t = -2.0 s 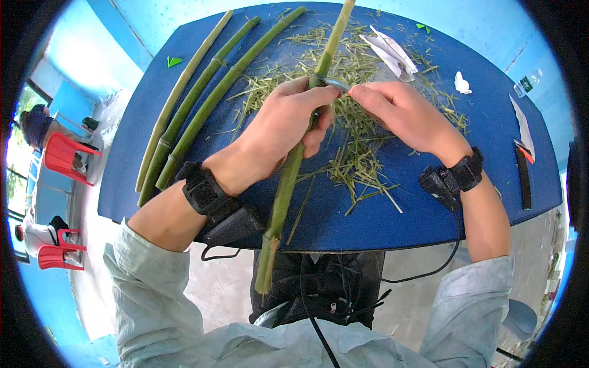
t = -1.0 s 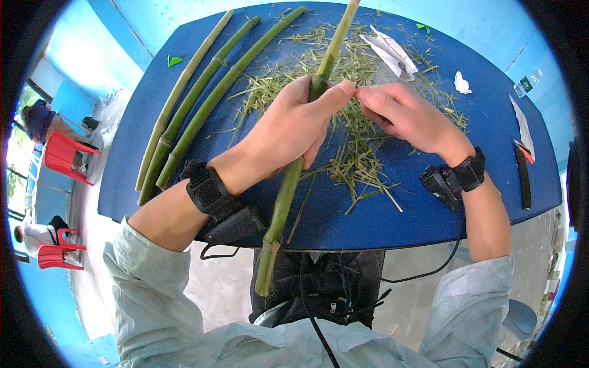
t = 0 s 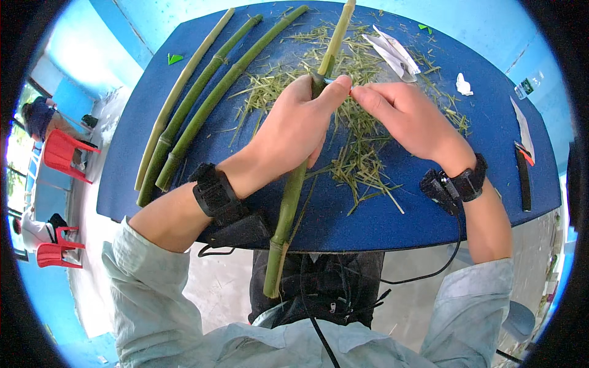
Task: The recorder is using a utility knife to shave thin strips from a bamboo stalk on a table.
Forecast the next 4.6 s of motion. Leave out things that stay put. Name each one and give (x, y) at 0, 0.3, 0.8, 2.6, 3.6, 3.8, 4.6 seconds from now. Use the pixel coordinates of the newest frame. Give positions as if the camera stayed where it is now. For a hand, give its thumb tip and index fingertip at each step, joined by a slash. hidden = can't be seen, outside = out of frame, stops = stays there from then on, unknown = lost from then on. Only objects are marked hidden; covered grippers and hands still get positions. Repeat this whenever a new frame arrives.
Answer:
red and blue utility knife: (352, 90) (354, 91) (351, 88) (352, 82) (359, 68) (356, 80) (354, 86)
right hand: (355, 92)/(371, 114) (356, 94)/(375, 120) (355, 93)/(367, 112) (351, 93)/(363, 103) (358, 75)/(371, 93) (357, 84)/(373, 103) (357, 92)/(373, 111)

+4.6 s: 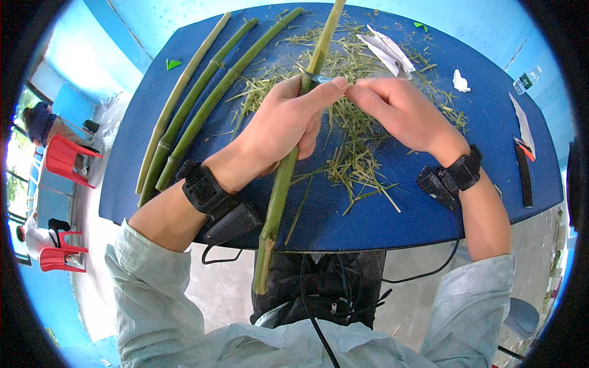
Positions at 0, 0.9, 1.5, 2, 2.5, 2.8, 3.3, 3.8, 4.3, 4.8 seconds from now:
red and blue utility knife: (347, 86) (346, 85) (343, 85) (341, 78) (339, 78) (343, 66) (358, 60) (381, 47) (346, 82) (347, 86)
left hand: (340, 84)/(318, 118) (335, 78)/(315, 118) (336, 77)/(307, 120) (332, 69)/(312, 108) (325, 70)/(310, 116) (324, 65)/(312, 112) (333, 72)/(311, 114) (338, 89)/(319, 112) (328, 83)/(317, 98) (340, 78)/(312, 115)
right hand: (349, 92)/(368, 111) (345, 91)/(361, 111) (344, 93)/(358, 105) (343, 87)/(364, 95) (339, 87)/(359, 97) (342, 79)/(355, 87) (349, 70)/(364, 79) (371, 55)/(378, 62) (344, 89)/(367, 105) (348, 88)/(367, 110)

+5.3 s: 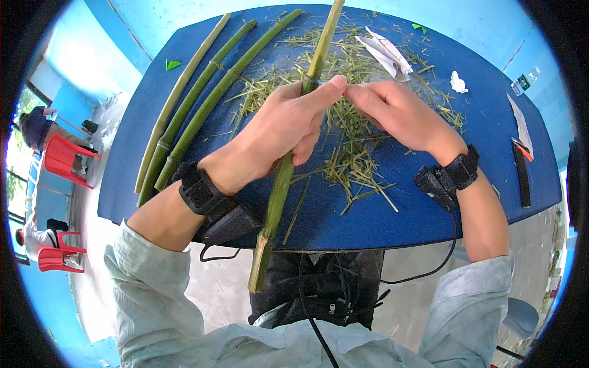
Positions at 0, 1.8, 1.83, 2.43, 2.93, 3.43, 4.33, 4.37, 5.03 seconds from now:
red and blue utility knife: (346, 88) (368, 55) (367, 53) (346, 82) (346, 88) (343, 90) (345, 83) (343, 82) (352, 82)
left hand: (339, 80)/(309, 118) (340, 78)/(314, 122) (339, 78)/(313, 121) (332, 89)/(335, 98) (339, 89)/(312, 117) (337, 83)/(310, 119) (331, 79)/(308, 121) (330, 78)/(307, 121) (335, 86)/(315, 114)
right hand: (346, 92)/(363, 116) (360, 63)/(372, 73) (360, 62)/(372, 73) (346, 88)/(359, 104) (347, 90)/(371, 116) (345, 94)/(365, 114) (341, 93)/(360, 104) (341, 92)/(359, 102) (352, 87)/(381, 106)

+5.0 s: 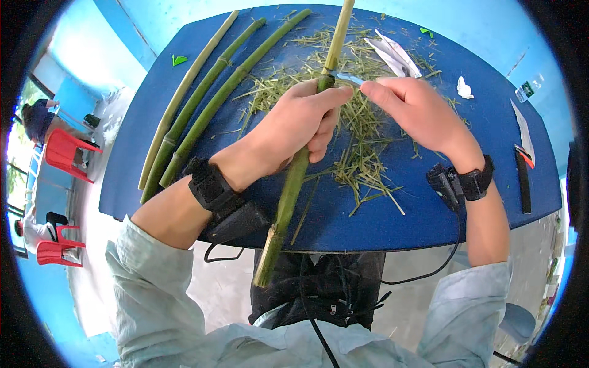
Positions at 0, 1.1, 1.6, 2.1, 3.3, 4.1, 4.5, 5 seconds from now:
red and blue utility knife: (363, 84) (380, 60) (358, 87) (360, 89) (354, 88) (373, 64) (362, 84) (359, 91)
left hand: (346, 87)/(326, 115) (355, 93)/(334, 122) (350, 89)/(326, 117) (352, 84)/(324, 119) (346, 85)/(326, 121) (351, 101)/(338, 114) (350, 90)/(334, 109) (352, 86)/(321, 123)
right hand: (362, 89)/(390, 109) (373, 67)/(383, 77) (358, 91)/(383, 113) (360, 94)/(384, 118) (355, 95)/(370, 112) (371, 71)/(380, 84) (360, 89)/(384, 106) (359, 97)/(383, 115)

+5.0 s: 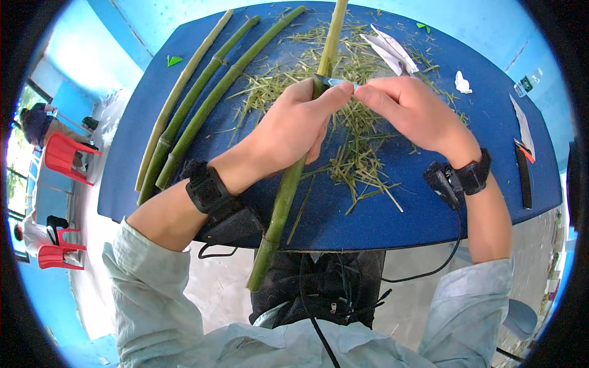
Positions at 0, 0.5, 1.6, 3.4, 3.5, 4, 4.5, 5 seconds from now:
red and blue utility knife: (355, 87) (354, 72) (356, 80) (356, 89) (356, 89) (354, 88) (352, 82) (356, 88)
left hand: (347, 82)/(316, 121) (340, 78)/(320, 121) (339, 81)/(322, 117) (347, 84)/(318, 119) (347, 84)/(318, 119) (345, 85)/(316, 117) (342, 79)/(321, 109) (344, 81)/(323, 117)
right hand: (355, 94)/(380, 112) (354, 77)/(371, 87) (352, 88)/(372, 102) (357, 92)/(383, 113) (357, 92)/(383, 113) (353, 96)/(374, 112) (351, 91)/(371, 107) (358, 89)/(384, 120)

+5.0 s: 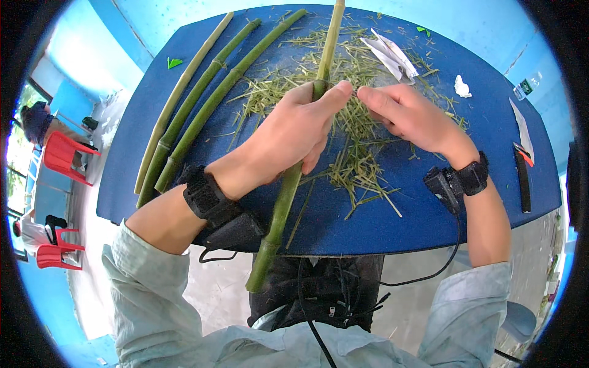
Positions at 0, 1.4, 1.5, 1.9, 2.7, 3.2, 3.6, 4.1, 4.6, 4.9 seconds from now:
red and blue utility knife: (356, 92) (351, 92) (353, 90) (352, 80) (357, 87) (358, 91) (356, 76) (356, 88) (364, 68) (355, 87)
right hand: (358, 94)/(383, 125) (353, 97)/(376, 116) (353, 97)/(374, 114) (349, 91)/(367, 102) (356, 92)/(379, 111) (357, 96)/(378, 118) (354, 86)/(374, 101) (355, 93)/(381, 111) (362, 76)/(378, 92) (354, 94)/(377, 111)

